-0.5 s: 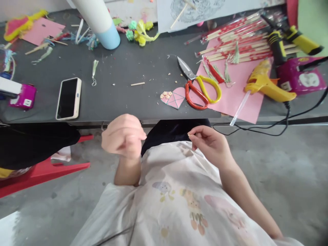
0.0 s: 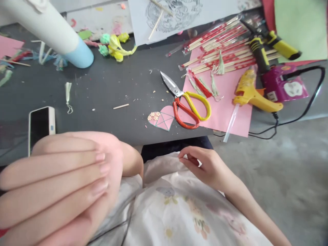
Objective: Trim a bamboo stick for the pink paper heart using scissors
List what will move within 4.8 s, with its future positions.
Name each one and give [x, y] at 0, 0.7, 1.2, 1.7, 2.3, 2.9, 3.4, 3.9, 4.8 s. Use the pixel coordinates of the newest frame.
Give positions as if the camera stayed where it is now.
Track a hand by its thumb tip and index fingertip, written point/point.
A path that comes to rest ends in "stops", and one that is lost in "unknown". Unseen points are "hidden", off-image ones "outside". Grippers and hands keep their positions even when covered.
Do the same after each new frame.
tiny bamboo piece: hidden hidden [183, 143] [190, 141] [189, 143] hidden hidden hidden hidden
right hand: [183, 159]/[180, 160] [175, 150]/[172, 151] [185, 143]/[183, 144] [192, 142]/[192, 141] [192, 145]/[189, 142] [168, 103]/[167, 106] [169, 103]/[165, 102] [197, 112]/[195, 110] [194, 110]/[190, 103]

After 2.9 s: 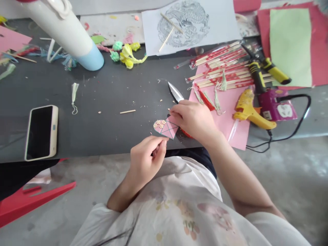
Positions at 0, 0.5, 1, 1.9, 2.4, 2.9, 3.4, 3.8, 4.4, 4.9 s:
red and yellow handled scissors: [179, 100] [179, 100] [179, 100] [194, 108] [202, 108] [214, 123] [239, 136] [252, 150] [256, 168] [246, 178]
short bamboo stick: [128, 111] [128, 111] [128, 111] [128, 111] [128, 111] [128, 111] [140, 102] [179, 119] [189, 126] [190, 140]
left hand: [164, 142]/[169, 141] [154, 144]/[159, 141] [157, 149]/[162, 146] [188, 120]/[177, 126] [128, 110]/[131, 114] [122, 113]/[126, 114] [141, 109]/[139, 110] [189, 128]/[182, 133] [194, 138]/[190, 132] [194, 149]/[191, 145]
right hand: [175, 113]/[173, 115] [176, 113]/[172, 111] [201, 124]/[200, 122] [199, 121]/[195, 114] [202, 120]/[199, 110] [199, 129]/[202, 120] [204, 140]/[213, 125] [209, 149]/[227, 129] [213, 164]/[215, 139] [208, 167]/[219, 144]

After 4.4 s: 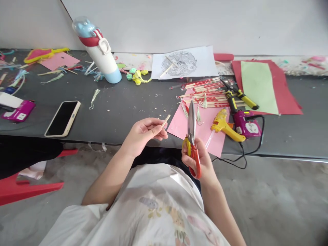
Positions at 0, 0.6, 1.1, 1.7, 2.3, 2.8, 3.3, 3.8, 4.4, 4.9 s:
red and yellow handled scissors: [192, 141] [186, 147] [185, 150] [183, 154] [182, 154] [182, 153] [181, 155] [178, 158] [177, 157] [184, 154]
short bamboo stick: [166, 122] [165, 132] [164, 131] [167, 135] [167, 134] [167, 135] [165, 138] [162, 143] [162, 145] [172, 138]
left hand: [164, 126]/[165, 125] [164, 133]/[164, 133] [162, 134]/[163, 131] [164, 138]/[165, 134] [163, 137]/[164, 135] [162, 138]/[164, 135] [163, 142]/[165, 139] [163, 142]/[162, 150] [164, 144]/[162, 153] [173, 161]/[170, 147]

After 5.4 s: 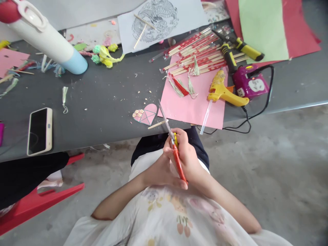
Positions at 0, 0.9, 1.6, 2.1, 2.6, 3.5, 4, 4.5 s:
red and yellow handled scissors: [173, 143] [170, 141] [166, 140] [178, 141] [176, 146] stops
short bamboo stick: [157, 124] [153, 125] [147, 127] [161, 125] [155, 139] hidden hidden hidden
left hand: [197, 197]/[189, 160] [191, 185]/[188, 155] [192, 175]/[183, 160] [172, 167]/[178, 140] [154, 139]/[156, 140] [153, 141]/[159, 142] [153, 142]/[158, 143] [150, 143]/[157, 145]
right hand: [165, 148]/[169, 132] [163, 146]/[167, 134] [165, 155]/[172, 143] [169, 150]/[171, 145] [174, 156]/[179, 150] [167, 160]/[177, 151] [168, 156]/[177, 155] [164, 160]/[173, 149]

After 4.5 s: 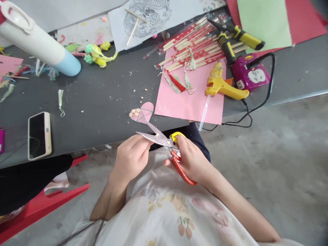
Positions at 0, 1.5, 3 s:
red and yellow handled scissors: [171, 145] [167, 140] [167, 143]
left hand: [147, 143]/[154, 145] [148, 131]/[152, 132] [149, 133]/[147, 144]

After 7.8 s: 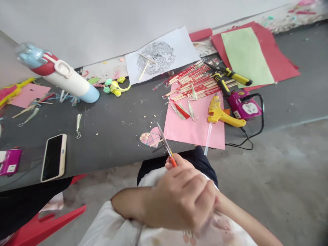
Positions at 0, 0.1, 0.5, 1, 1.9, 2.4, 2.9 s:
red and yellow handled scissors: [169, 150] [169, 148] [178, 165] [182, 168] [173, 155] [169, 150] [164, 150]
short bamboo stick: [158, 142] [159, 143] [167, 151] [171, 153] [160, 142] [155, 138] [151, 139]
left hand: [213, 198]/[211, 185] [188, 177]/[189, 173] [163, 154]/[163, 153] [168, 160]/[166, 160] [207, 192]/[211, 178] [211, 181]/[209, 178] [200, 184]/[205, 170]
right hand: [178, 162]/[182, 173] [170, 164]/[175, 170] [173, 176]/[172, 170] [181, 190]/[171, 168] unknown

